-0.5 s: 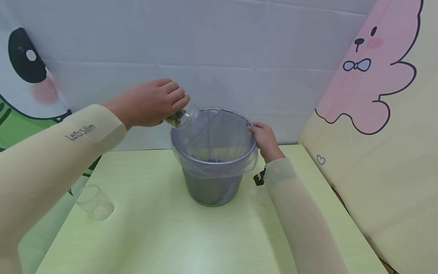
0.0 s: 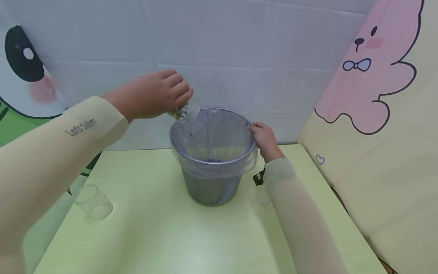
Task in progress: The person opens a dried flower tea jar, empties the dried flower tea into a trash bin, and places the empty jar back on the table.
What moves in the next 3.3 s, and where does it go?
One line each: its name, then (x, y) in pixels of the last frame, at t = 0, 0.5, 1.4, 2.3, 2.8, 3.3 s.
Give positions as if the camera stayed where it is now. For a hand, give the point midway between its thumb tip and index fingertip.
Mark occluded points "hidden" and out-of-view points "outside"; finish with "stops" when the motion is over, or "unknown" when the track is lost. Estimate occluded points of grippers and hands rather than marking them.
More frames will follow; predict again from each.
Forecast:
clear glass tea jar: (182, 107) (187, 105) (192, 110) (197, 111) (190, 113) hidden
left hand: (174, 95) (177, 97) (185, 93) (193, 106) (185, 110) unknown

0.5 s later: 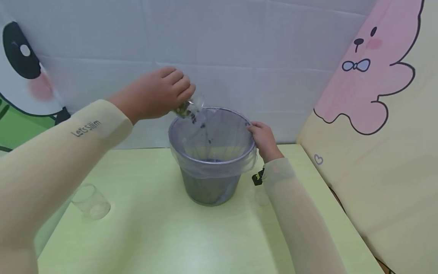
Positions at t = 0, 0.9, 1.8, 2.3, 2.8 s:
clear glass tea jar: (186, 104) (191, 109) (196, 110) (189, 112) hidden
left hand: (177, 96) (185, 92) (192, 105) (184, 109) unknown

